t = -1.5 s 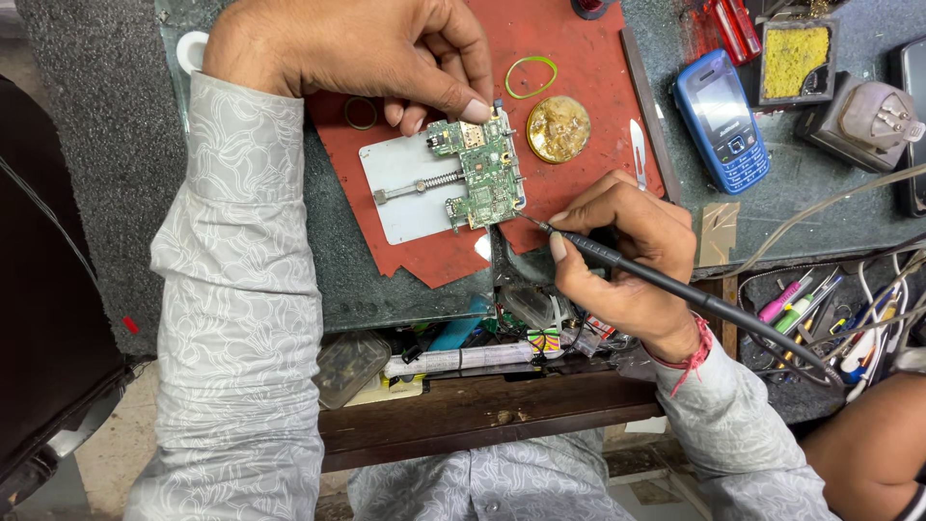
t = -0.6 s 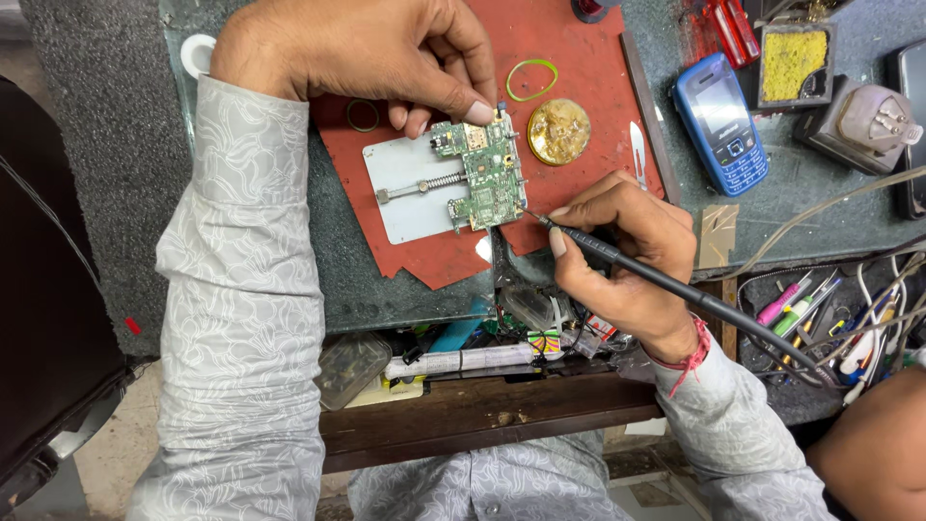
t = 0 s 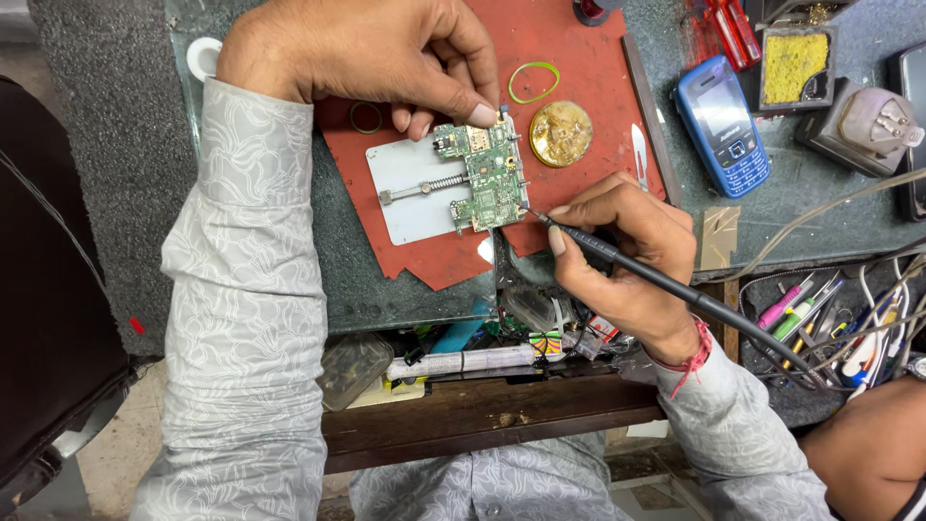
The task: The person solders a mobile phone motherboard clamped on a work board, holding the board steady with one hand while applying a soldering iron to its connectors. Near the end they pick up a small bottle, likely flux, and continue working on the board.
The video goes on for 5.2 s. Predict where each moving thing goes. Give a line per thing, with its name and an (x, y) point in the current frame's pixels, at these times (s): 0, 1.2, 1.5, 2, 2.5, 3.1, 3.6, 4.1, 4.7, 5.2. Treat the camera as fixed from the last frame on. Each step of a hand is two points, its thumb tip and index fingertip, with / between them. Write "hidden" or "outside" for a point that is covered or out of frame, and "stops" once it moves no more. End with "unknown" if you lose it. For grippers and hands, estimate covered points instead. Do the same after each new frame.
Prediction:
black soldering iron: (644, 271) (642, 281) (631, 284) (627, 285) (622, 284) (621, 282) (616, 288) (614, 285) (621, 289) (618, 292)
right hand: (554, 234)/(570, 222) (551, 245)/(566, 231) (537, 248)/(549, 231) (532, 249)/(542, 232) (530, 252)/(538, 232) (530, 249)/(537, 229) (525, 260)/(533, 240) (525, 257)/(531, 238) (531, 259)/(544, 246) (527, 257)/(544, 247)

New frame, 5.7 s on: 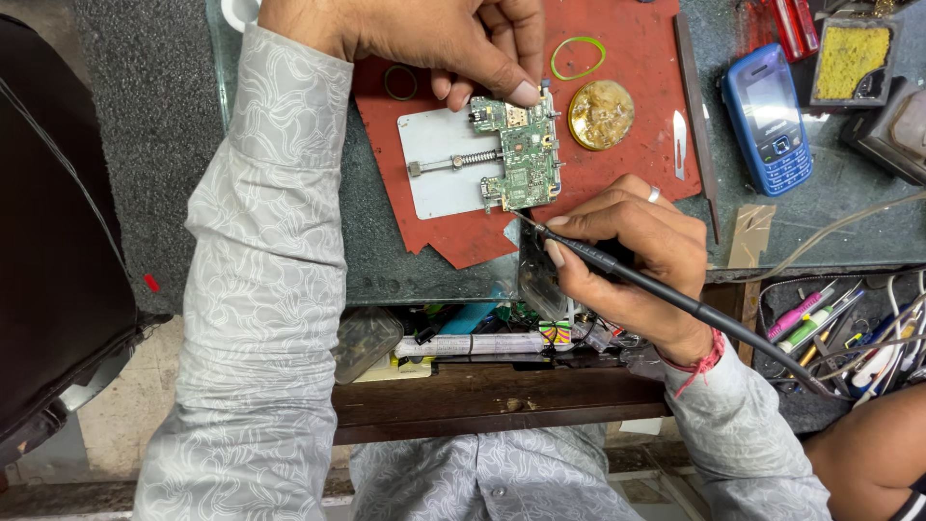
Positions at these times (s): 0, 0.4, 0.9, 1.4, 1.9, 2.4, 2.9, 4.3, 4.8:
black soldering iron: (648, 285) (649, 285) (650, 286) (660, 286) (660, 284) (688, 268) (689, 241) (674, 234) (675, 237)
right hand: (554, 244)/(569, 231) (555, 243)/(570, 233) (554, 247)/(570, 234) (568, 239)/(587, 232) (566, 241)/(584, 231) (609, 208)/(608, 204) (594, 175)/(607, 162) (583, 173)/(595, 158) (583, 174)/(593, 160)

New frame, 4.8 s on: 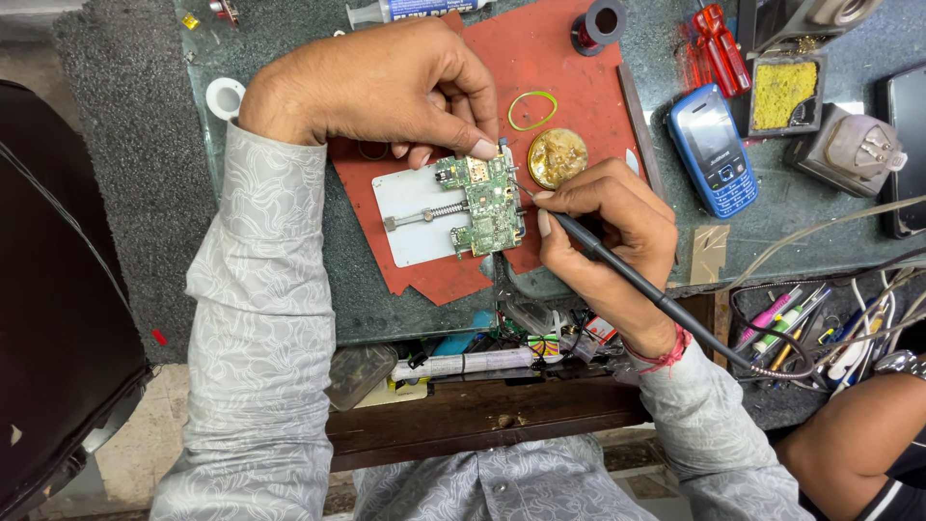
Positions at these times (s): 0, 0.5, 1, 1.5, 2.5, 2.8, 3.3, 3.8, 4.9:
black soldering iron: (628, 272) (626, 271) (641, 264) (641, 255) (672, 246) (684, 266) (638, 272) (626, 273) (615, 277)
green circuit board clamped in a metal holder: (454, 208) (454, 207) (455, 207) (453, 208) (455, 222) (492, 232) (493, 247) (504, 247) (500, 246)
left hand: (490, 157)/(483, 152) (488, 155)/(481, 151) (488, 157)/(479, 150) (487, 154)/(480, 149) (489, 164)/(467, 155) (491, 163)/(469, 174) (476, 268)/(460, 172) (490, 272)/(448, 206) (486, 278)/(446, 203)
right hand: (544, 217)/(550, 207) (542, 217)/(548, 206) (554, 210)/(562, 197) (554, 203)/(560, 198) (586, 193)/(597, 184) (593, 199)/(602, 189) (536, 225)/(547, 213) (532, 232)/(546, 221) (521, 239)/(530, 226)

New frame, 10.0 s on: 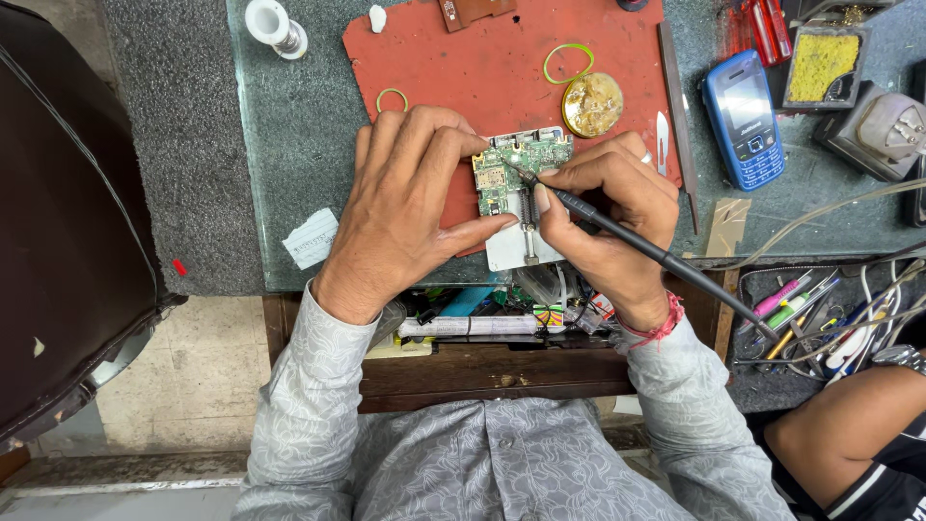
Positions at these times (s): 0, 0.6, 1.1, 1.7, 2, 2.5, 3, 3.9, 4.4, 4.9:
black soldering iron: (629, 236) (627, 237) (630, 237) (643, 240) (644, 241) (637, 238) (641, 240) (643, 242) (643, 240) (645, 255)
right hand: (539, 192)/(553, 181) (539, 194)/(553, 184) (543, 197)/(557, 189) (554, 194)/(568, 183) (553, 193)/(567, 185) (552, 193)/(564, 185) (553, 194)/(567, 186) (554, 195)/(565, 184) (552, 191)/(567, 180) (561, 194)/(566, 170)

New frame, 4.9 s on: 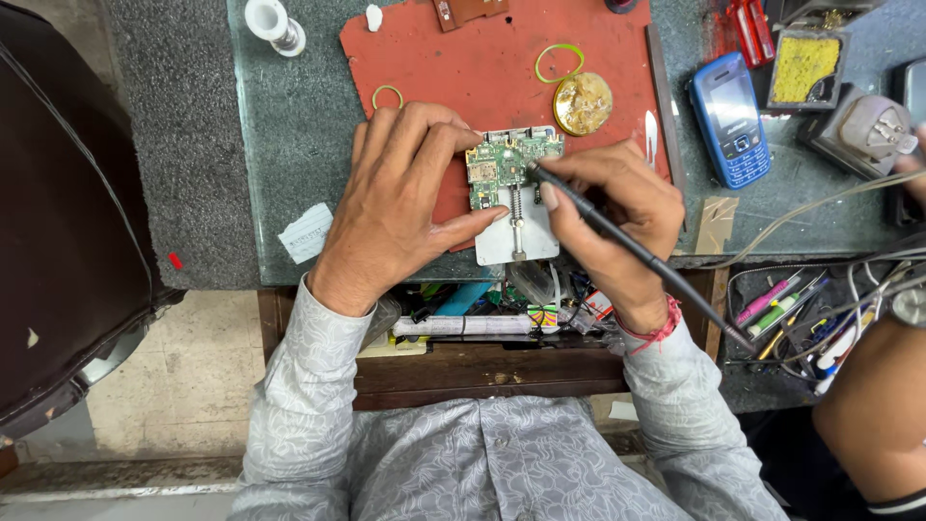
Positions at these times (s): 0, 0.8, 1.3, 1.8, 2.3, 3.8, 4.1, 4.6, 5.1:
black soldering iron: (634, 246) (615, 255) (617, 253) (616, 251) (615, 256) stops
right hand: (552, 188)/(556, 163) (543, 203)/(547, 187) stops

